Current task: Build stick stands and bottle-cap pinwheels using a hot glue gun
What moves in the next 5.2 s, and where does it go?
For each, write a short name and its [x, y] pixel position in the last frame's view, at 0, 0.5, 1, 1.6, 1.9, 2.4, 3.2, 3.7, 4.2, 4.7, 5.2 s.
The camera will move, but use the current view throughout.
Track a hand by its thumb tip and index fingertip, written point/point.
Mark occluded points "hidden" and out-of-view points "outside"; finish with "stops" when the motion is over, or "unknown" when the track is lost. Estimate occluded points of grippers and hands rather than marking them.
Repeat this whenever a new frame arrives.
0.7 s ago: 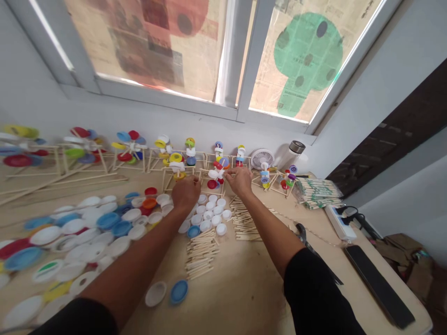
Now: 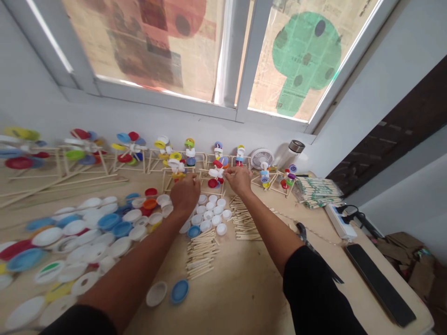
left hand: [197, 181]/[196, 178] [201, 175]/[202, 169] [205, 172]/[206, 173] [204, 172]/[206, 173] [205, 172]/[207, 172] [204, 171]/[205, 173] [203, 172]/[203, 176] [202, 173]/[202, 175] [200, 175]/[203, 171] [192, 178]/[194, 170] [245, 187]/[247, 185]
right hand: [225, 174]/[222, 175] [225, 174]/[222, 175] [224, 174]/[221, 175] [236, 178]/[231, 179] [227, 183]/[222, 184] [226, 183]/[222, 184] [225, 183]/[222, 183] [225, 184]/[221, 183] [227, 184]/[224, 183] [245, 178]/[241, 177] [275, 178]/[270, 177]

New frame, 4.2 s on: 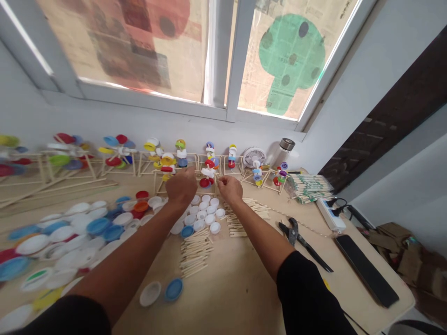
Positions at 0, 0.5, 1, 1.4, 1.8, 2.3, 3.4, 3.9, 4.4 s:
multicolored bottle-cap pinwheel with white hub: [208, 173] [210, 173] [210, 173] [220, 174] [213, 176] [213, 177] [208, 179] stops
left hand: [191, 176]/[195, 171] [182, 179]/[185, 171] [236, 186]/[239, 183] [235, 183]/[235, 175] [231, 184]/[231, 174] [205, 183]/[207, 183] [201, 187]/[199, 189] [197, 186]/[198, 188] [195, 187]/[199, 187]
right hand: [220, 183]/[216, 183] [237, 177]/[233, 176] [266, 175]/[262, 175] [265, 178]/[261, 177] [247, 180]/[244, 178] [229, 177]/[225, 176] [218, 174]/[217, 176] stops

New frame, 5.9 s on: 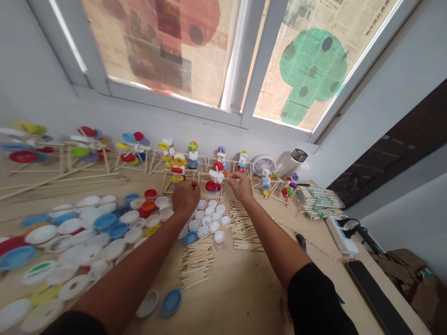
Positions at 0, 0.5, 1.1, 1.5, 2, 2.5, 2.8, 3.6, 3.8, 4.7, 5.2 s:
left hand: [195, 187]/[198, 188] [196, 187]/[198, 187] [195, 187]/[197, 184] [196, 182]/[200, 175] [200, 179]/[205, 173] [201, 178]/[204, 176] stops
right hand: [227, 179]/[225, 181] [223, 179]/[221, 180] [223, 179]/[221, 180] [222, 179]/[221, 180] [222, 179]/[221, 180] [222, 179]/[221, 180] [223, 179]/[221, 180] [233, 177]/[230, 173] [234, 183]/[232, 178] [224, 188]/[222, 187] [222, 188]/[221, 189]

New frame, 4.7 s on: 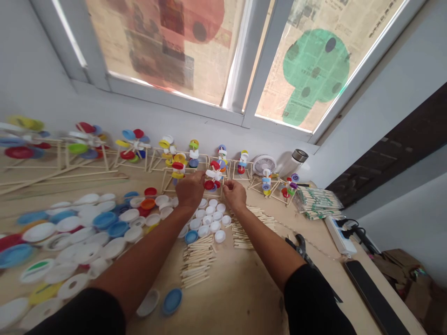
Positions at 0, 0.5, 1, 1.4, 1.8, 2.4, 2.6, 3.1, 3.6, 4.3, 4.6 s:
right hand: [225, 187]/[222, 186] [223, 187]/[221, 189] [221, 186]/[221, 190] [221, 187]/[220, 190] [221, 187]/[220, 189] [223, 179]/[222, 176] stops

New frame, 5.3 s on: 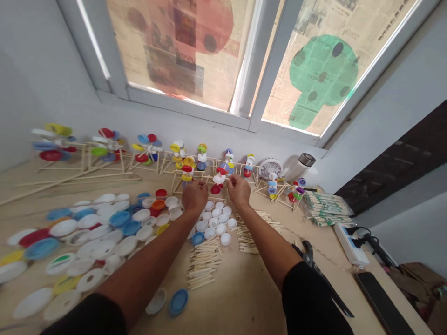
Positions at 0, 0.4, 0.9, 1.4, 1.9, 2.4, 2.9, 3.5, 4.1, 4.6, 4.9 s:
left hand: [209, 184]/[203, 182] [208, 184]/[202, 182] [207, 184]/[200, 181] [206, 184]/[200, 183] [206, 184]/[200, 182] [207, 187]/[200, 184] [207, 188]/[202, 185] [206, 193]/[207, 187] [212, 192]/[208, 188] [215, 189]/[212, 187] [219, 187]/[215, 180]
right hand: [229, 182]/[227, 180] [229, 182]/[227, 180] [229, 182]/[227, 180] [228, 182]/[228, 179] [230, 183]/[229, 180] [235, 186]/[234, 182] [242, 186]/[241, 183] [227, 193]/[225, 193] [221, 195]/[221, 194] [226, 193]/[224, 194] [230, 191]/[227, 193]

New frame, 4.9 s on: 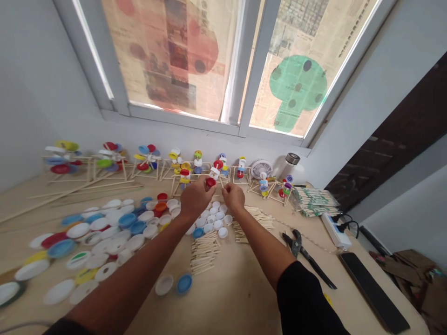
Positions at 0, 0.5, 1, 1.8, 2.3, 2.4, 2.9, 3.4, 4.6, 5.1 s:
multicolored bottle-cap pinwheel with white hub: [214, 174] [198, 181] [141, 291] outside [128, 317] [125, 313] [94, 303] stops
wooden stick stand: [219, 191] [223, 194] [223, 238] [221, 303] outside outside outside outside outside outside
left hand: [214, 187]/[210, 181] [199, 200]/[192, 192] outside/[129, 309] outside outside/[114, 329] outside/[109, 327] outside/[71, 320] outside outside outside
right hand: [224, 191]/[222, 193] [235, 188]/[232, 188] [240, 208]/[240, 209] [256, 277]/[258, 274] [260, 316]/[260, 309] [260, 325]/[260, 319] outside outside outside outside

